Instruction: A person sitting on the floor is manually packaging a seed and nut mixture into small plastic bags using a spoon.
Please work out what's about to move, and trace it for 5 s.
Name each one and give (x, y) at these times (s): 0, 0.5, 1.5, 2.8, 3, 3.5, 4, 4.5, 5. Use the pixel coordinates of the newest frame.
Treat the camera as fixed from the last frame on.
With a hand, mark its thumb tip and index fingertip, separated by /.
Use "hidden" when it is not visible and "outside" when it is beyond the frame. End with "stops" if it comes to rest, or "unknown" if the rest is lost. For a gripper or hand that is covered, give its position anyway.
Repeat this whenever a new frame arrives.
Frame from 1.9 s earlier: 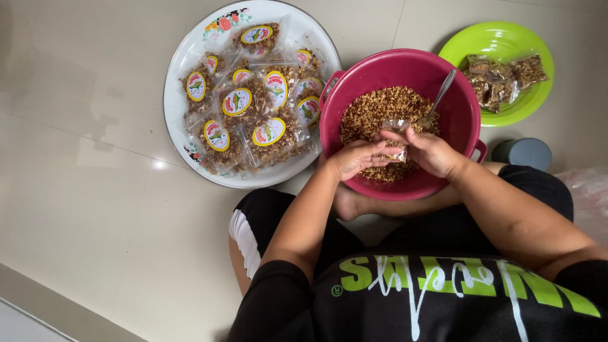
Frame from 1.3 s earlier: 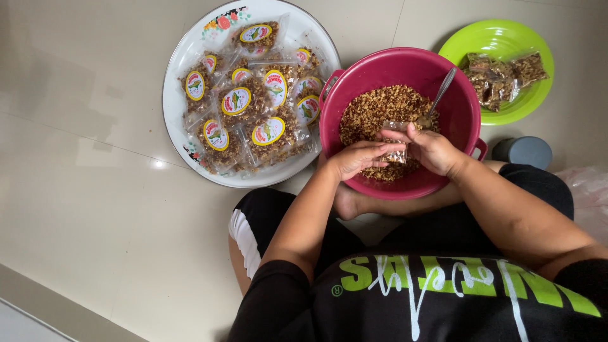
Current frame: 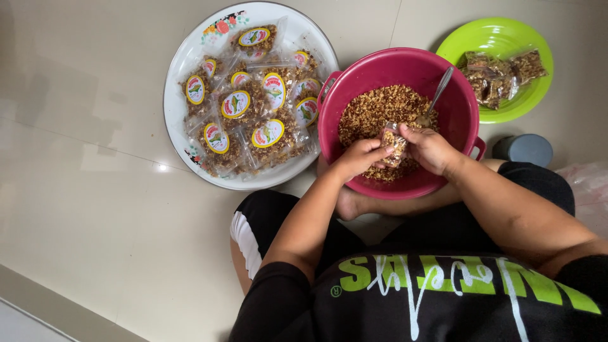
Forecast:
small clear bag of nut mix: (393, 145) (527, 68) (505, 74) stops
small clear plastic bag: hidden hidden hidden (452, 124) (382, 152) (390, 154) (399, 159) (392, 159) (386, 155)
left hand: (395, 149)/(395, 153) (391, 150)/(398, 147) (389, 156)/(397, 150) (379, 153)/(384, 143) (379, 157)/(371, 132) (384, 156)/(384, 132) (396, 174)/(397, 144) (397, 172)/(396, 142) (393, 169)/(392, 138)
right hand: (397, 122)/(387, 132) (564, 57)/(550, 72) outside (479, 124)/(502, 106) (394, 146)/(405, 123) (399, 156)/(404, 135) (396, 157)/(400, 137) (395, 157)/(398, 136) (400, 148)/(403, 130)

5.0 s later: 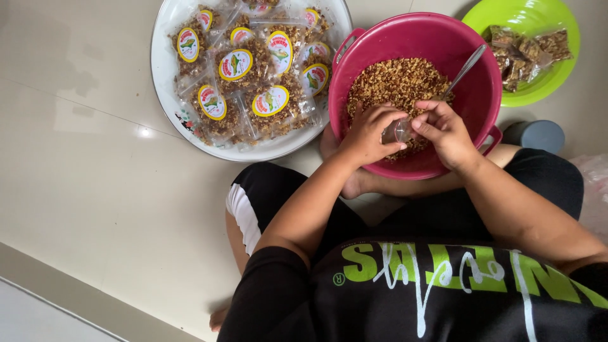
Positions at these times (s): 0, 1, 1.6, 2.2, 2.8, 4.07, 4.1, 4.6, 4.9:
small clear plastic bag: (397, 131) (395, 130) (396, 140) (392, 127) (392, 132) (403, 115) (403, 115) (407, 112) (402, 120)
left hand: (403, 146)/(406, 113) (395, 144)/(401, 116) (396, 151)/(399, 125) (396, 141)/(399, 111) (395, 145)/(402, 116) (390, 121)/(388, 102) (386, 118)/(385, 100) (390, 122)/(389, 100) (401, 139)/(402, 104)
right hand: (413, 124)/(418, 104) (399, 139)/(410, 131) (386, 156)/(400, 155) (417, 129)/(411, 127) (401, 133)/(401, 128) (411, 123)/(414, 120) (413, 121)/(417, 118) (420, 116)/(424, 116) (412, 125)/(415, 124)

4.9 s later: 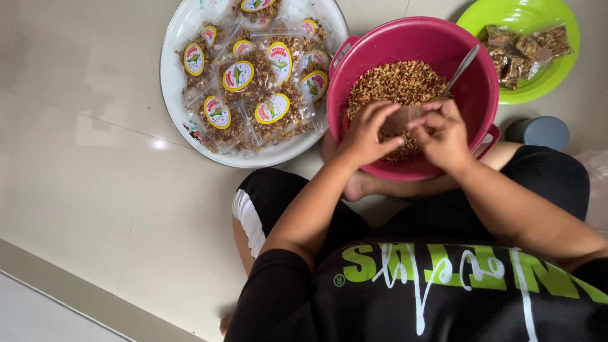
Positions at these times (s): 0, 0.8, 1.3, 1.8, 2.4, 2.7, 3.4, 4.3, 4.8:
small clear plastic bag: (400, 120) (394, 129) (391, 130) (392, 132) (391, 130) (391, 124) (381, 117) stops
metal spoon: (455, 77) (455, 77) (455, 77) (455, 77) (455, 77) (455, 77) (448, 83) (430, 101) (431, 110)
left hand: (400, 139)/(398, 104) (393, 139)/(403, 112) (393, 139)/(402, 112) (393, 145)/(403, 115) (395, 137)/(401, 113) (396, 133)/(397, 110) (388, 126)/(382, 101) (389, 121)/(379, 96) (393, 126)/(387, 99)
right hand: (410, 125)/(413, 123) (399, 134)/(400, 130) (393, 139)/(401, 134) (390, 144)/(401, 134) (398, 137)/(405, 133) (451, 92)/(458, 79) (440, 82)/(439, 85) (437, 91)/(428, 98) (438, 94)/(432, 101)

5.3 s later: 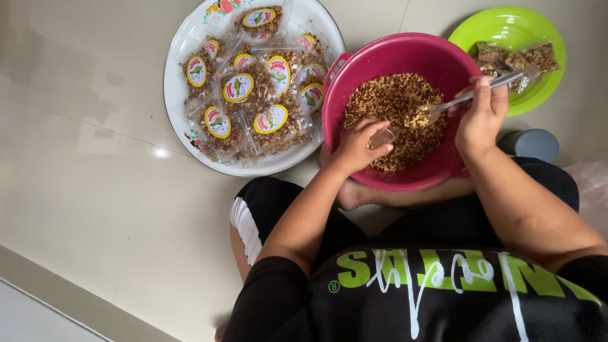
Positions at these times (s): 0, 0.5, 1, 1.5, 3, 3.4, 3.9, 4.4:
metal spoon: (461, 99) (449, 110) (442, 118) (409, 125) (441, 112) (440, 116) (416, 115) (418, 126)
right hand: (485, 79)/(475, 82) (465, 97)/(455, 94) (458, 113)/(451, 103) (403, 123)/(416, 129) (464, 100)/(460, 92) (461, 109)/(455, 98) (412, 119)/(416, 118) (422, 109)/(418, 118)

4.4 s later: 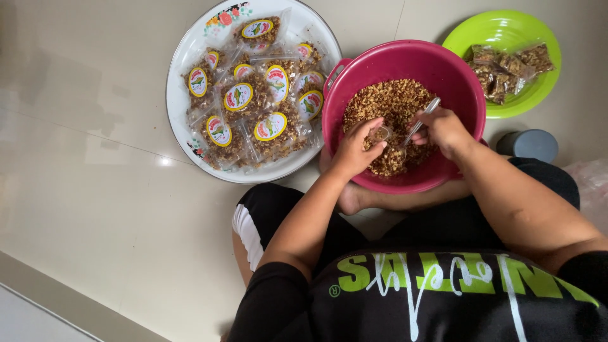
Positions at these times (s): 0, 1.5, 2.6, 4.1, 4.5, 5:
small clear plastic bag: (378, 136) (380, 141) (377, 138) (382, 141) (378, 140) (364, 133)
metal spoon: (416, 128) (435, 117) (416, 127) (436, 113) (439, 109) (393, 148)
left hand: (384, 145)/(381, 118) (384, 151)/(383, 124) (383, 149)/(379, 115) (384, 154)/(384, 121) (384, 147)/(382, 120) (378, 138)/(370, 113)
right hand: (419, 111)/(416, 120) (454, 104)/(438, 110) (422, 106)/(419, 112) (460, 95)/(445, 99) (447, 91)/(448, 95) (391, 149)/(394, 142)

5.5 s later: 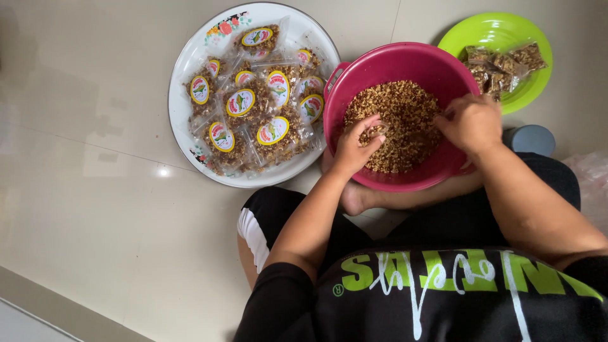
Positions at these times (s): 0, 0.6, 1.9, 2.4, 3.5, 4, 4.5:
small clear plastic bag: (373, 132) (377, 133) (387, 134) (388, 133) (390, 148) (391, 137) (389, 140)
metal spoon: (442, 116) (418, 110) stops
left hand: (384, 139)/(379, 115) (386, 140)/(378, 118) (379, 128)/(382, 122) (389, 139)/(385, 135) (384, 143)/(383, 148) (383, 132)/(387, 121) (381, 132)/(386, 128)
right hand: (433, 121)/(449, 115) (382, 151)/(380, 127) (386, 144)/(384, 144) (391, 137)/(391, 140) (389, 143)/(386, 146) (401, 128)/(396, 119) (397, 131)/(398, 129)

